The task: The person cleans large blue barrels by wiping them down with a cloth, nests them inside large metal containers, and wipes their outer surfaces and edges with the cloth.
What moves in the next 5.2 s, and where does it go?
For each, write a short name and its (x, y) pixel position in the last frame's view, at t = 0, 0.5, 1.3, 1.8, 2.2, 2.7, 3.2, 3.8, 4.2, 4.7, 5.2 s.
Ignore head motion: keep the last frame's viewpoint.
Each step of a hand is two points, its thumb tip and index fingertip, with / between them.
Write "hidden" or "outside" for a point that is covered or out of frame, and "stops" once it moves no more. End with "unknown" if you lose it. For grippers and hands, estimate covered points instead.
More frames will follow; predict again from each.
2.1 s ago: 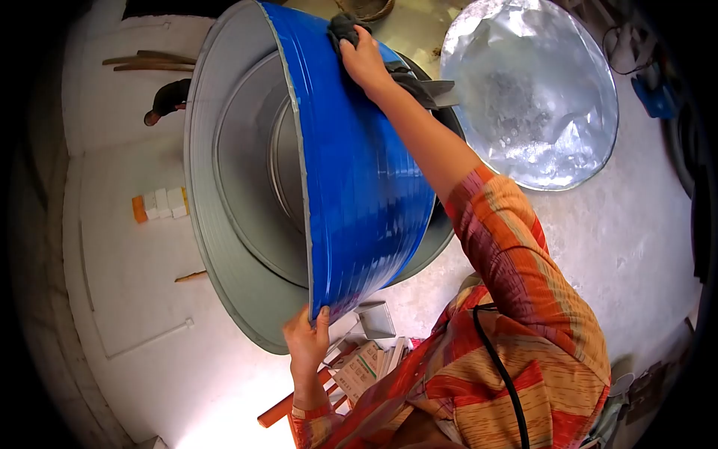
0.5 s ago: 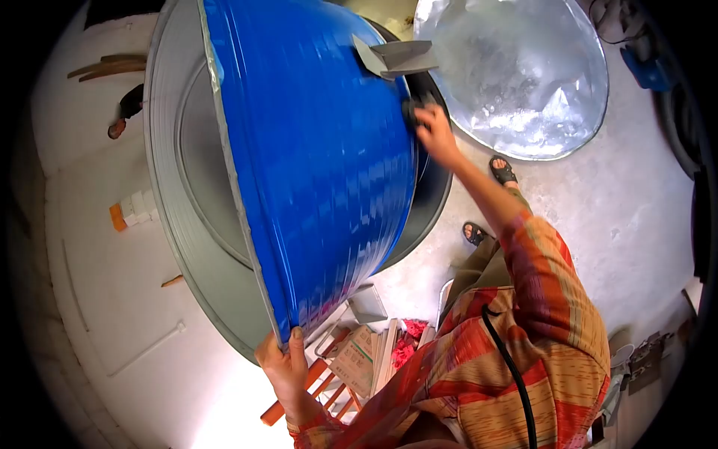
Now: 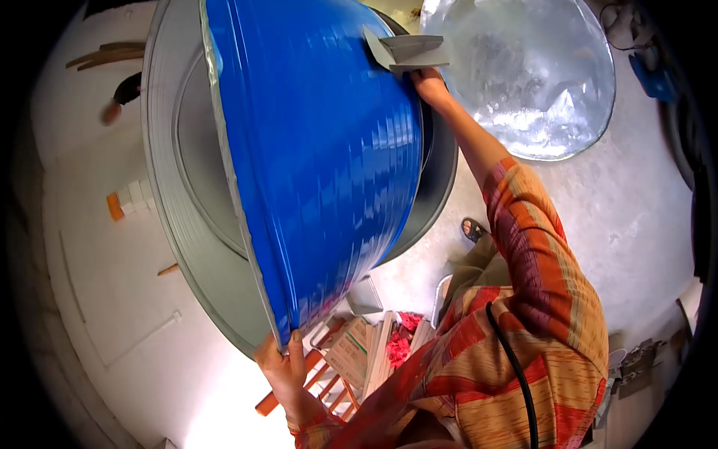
dark grey cloth: (413, 74) (395, 254) (425, 155) (369, 297) (380, 317) (384, 332) (322, 286) (351, 311) (297, 369) (288, 357) (255, 368)
large blue barrel section with spout: (275, 163) (280, 168) (283, 189) (290, 213) (298, 215) (298, 215) (282, 245) (275, 291) (286, 177) (255, 166) (249, 189)
left hand: (295, 330)/(290, 340) (292, 327)/(289, 328) (295, 328)/(293, 329) (297, 337)/(284, 318) (314, 368)/(295, 368) (374, 333)/(374, 325) (317, 288)/(319, 282) (342, 317)/(344, 304) (268, 373)/(283, 355) (257, 347)/(274, 342) (232, 354)/(236, 356)
right hand: (408, 81)/(404, 69) (395, 261)/(397, 243) (424, 164)/(425, 141) (364, 300)/(358, 285) (368, 300)/(366, 307) (310, 392)/(295, 389) (290, 310)/(282, 294) (280, 277)/(249, 242) outside outside outside

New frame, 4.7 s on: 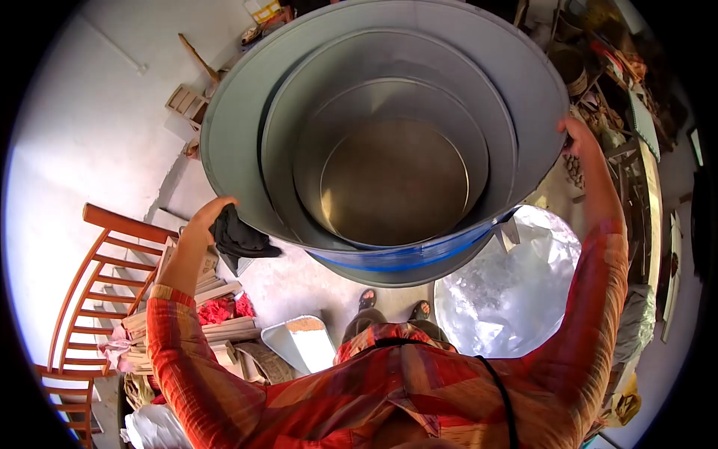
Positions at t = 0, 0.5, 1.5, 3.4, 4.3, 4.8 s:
dark grey cloth: (236, 235) (200, 204) (222, 233) (210, 189) (273, 265) (202, 245)
large blue barrel section with spout: (387, 135) (376, 138) (356, 171) (325, 176) (339, 212) (330, 195)
left hand: (234, 198)/(238, 211) (203, 171)/(203, 176) (218, 180)/(233, 192) (174, 176)/(184, 157) (266, 273)/(266, 262) (184, 255)/(199, 237)
right hand: (556, 124)/(554, 123) (570, 158)/(566, 142) (487, 197)/(490, 196) (292, 244)/(302, 241) (380, 261)/(393, 250) (388, 262)/(397, 250)

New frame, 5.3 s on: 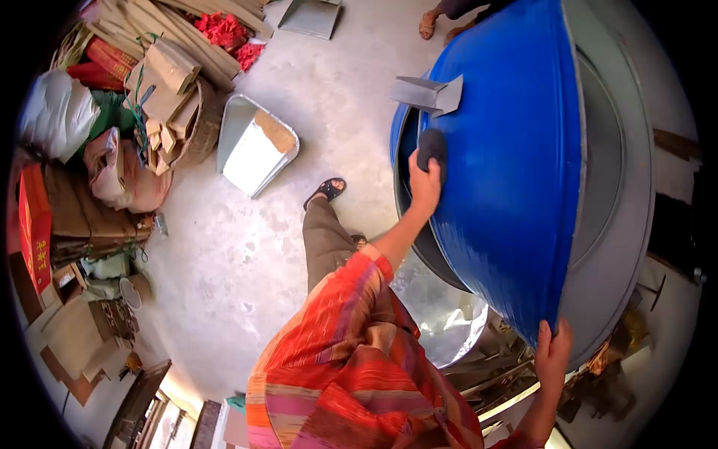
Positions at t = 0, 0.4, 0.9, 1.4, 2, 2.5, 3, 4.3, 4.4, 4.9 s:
dark grey cloth: (432, 150) (439, 135) (440, 135) (411, 144) (424, 253) (452, 307) (465, 330) (535, 285) (544, 294) (550, 348)
large blue barrel section with spout: (538, 174) (540, 193) (545, 193) (534, 212) (540, 254) (546, 258) (546, 258) (560, 270) (562, 270) (571, 256)
left hand: (434, 160)/(421, 147) (442, 153)/(436, 128) (441, 164)/(439, 139) (419, 153)/(413, 147) (427, 234)/(436, 240) (459, 294)/(461, 301) (451, 356)/(458, 338) (548, 276)/(543, 245) (552, 272)/(545, 238) (544, 262)/(541, 251)
right hand: (547, 321)/(545, 315) (546, 320)/(545, 318) (548, 320)/(548, 314) (548, 318)/(547, 308) (560, 336)/(567, 315) (552, 367)/(564, 356) (464, 331)/(468, 319) (520, 270)/(538, 301) (524, 280)/(543, 313) (558, 358)/(560, 362)

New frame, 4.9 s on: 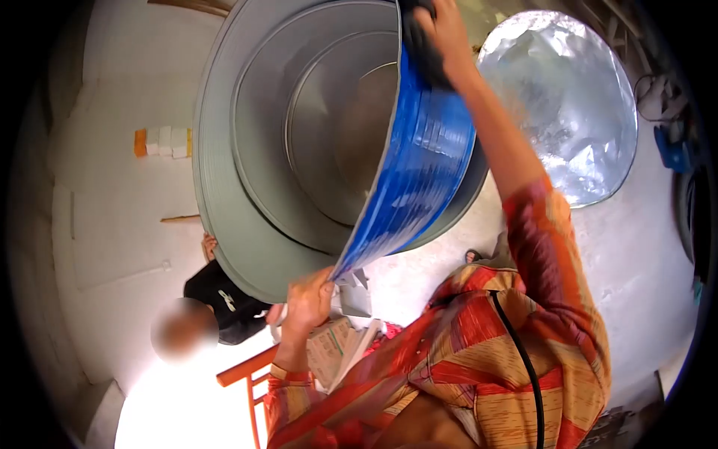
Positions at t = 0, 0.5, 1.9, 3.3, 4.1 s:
dark grey cloth: (421, 39) (400, 246) (417, 241) (343, 281) (338, 281)
large blue barrel section with spout: (331, 140) (311, 223) (326, 222) (311, 211) (319, 213)
left hand: (328, 281)/(330, 268) (328, 301)/(325, 278) (262, 295)/(266, 285) (328, 264)/(326, 264) (329, 282)/(330, 275)
right hand: (416, 13)/outside (400, 232)/(383, 215) (396, 218)/(379, 199) (323, 275)/(322, 258) (322, 278)/(321, 263)

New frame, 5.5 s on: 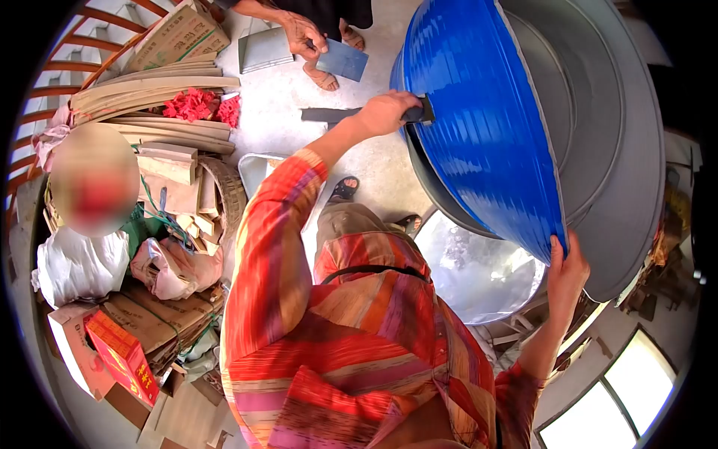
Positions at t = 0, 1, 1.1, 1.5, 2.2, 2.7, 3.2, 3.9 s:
dark grey cloth: (411, 112) (377, 152) (381, 145) (408, 112) (384, 111) (378, 107) (390, 115) (396, 113)
left hand: (402, 117)/(416, 103) (384, 129)/(383, 124) (384, 127)/(382, 117) (408, 126)/(419, 106) (388, 125)/(406, 111) (410, 124)/(418, 112) (381, 123)/(395, 110) (385, 124)/(398, 111)
right hand: (558, 236)/(563, 229) (557, 237)/(563, 231) (560, 243)/(566, 235) (437, 173)/(445, 160) (425, 118)/(414, 120) (431, 120)/(419, 117) stops

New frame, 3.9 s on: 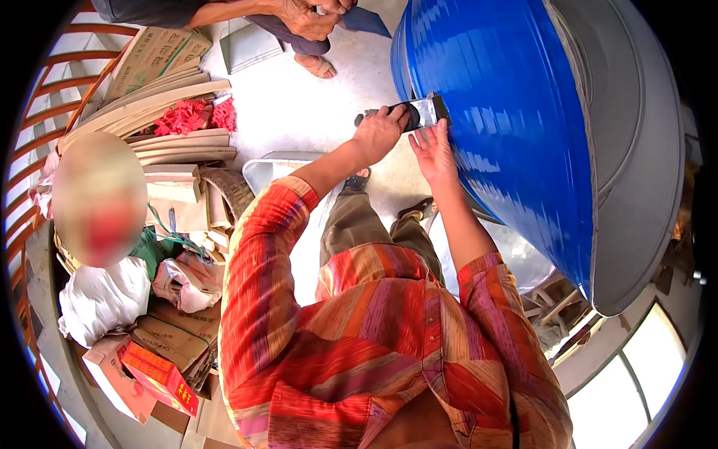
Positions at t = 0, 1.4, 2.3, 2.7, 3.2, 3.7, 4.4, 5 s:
dark grey cloth: (404, 116) (411, 114) (432, 103) (406, 118) (340, 193) (490, 272) (583, 292) (613, 297)
large blue barrel section with spout: (544, 140) (544, 140) (544, 140) (544, 140) (544, 140) (544, 140) (593, 147) (618, 184)
left hand: (392, 130)/(406, 113) (404, 124)/(413, 112) (432, 118)/(442, 104) (435, 142)/(451, 131) (337, 195)/(335, 177) (530, 308)/(556, 307) (582, 261)/(585, 256) (593, 320)/(612, 294)
right hand: (445, 122)/(429, 118) (442, 125)/(431, 119) (443, 130)/(436, 121) (447, 134)/(440, 123) (432, 148)/(423, 143) (502, 270)/(502, 257) (584, 282)/(586, 297) (610, 295)/(618, 299)

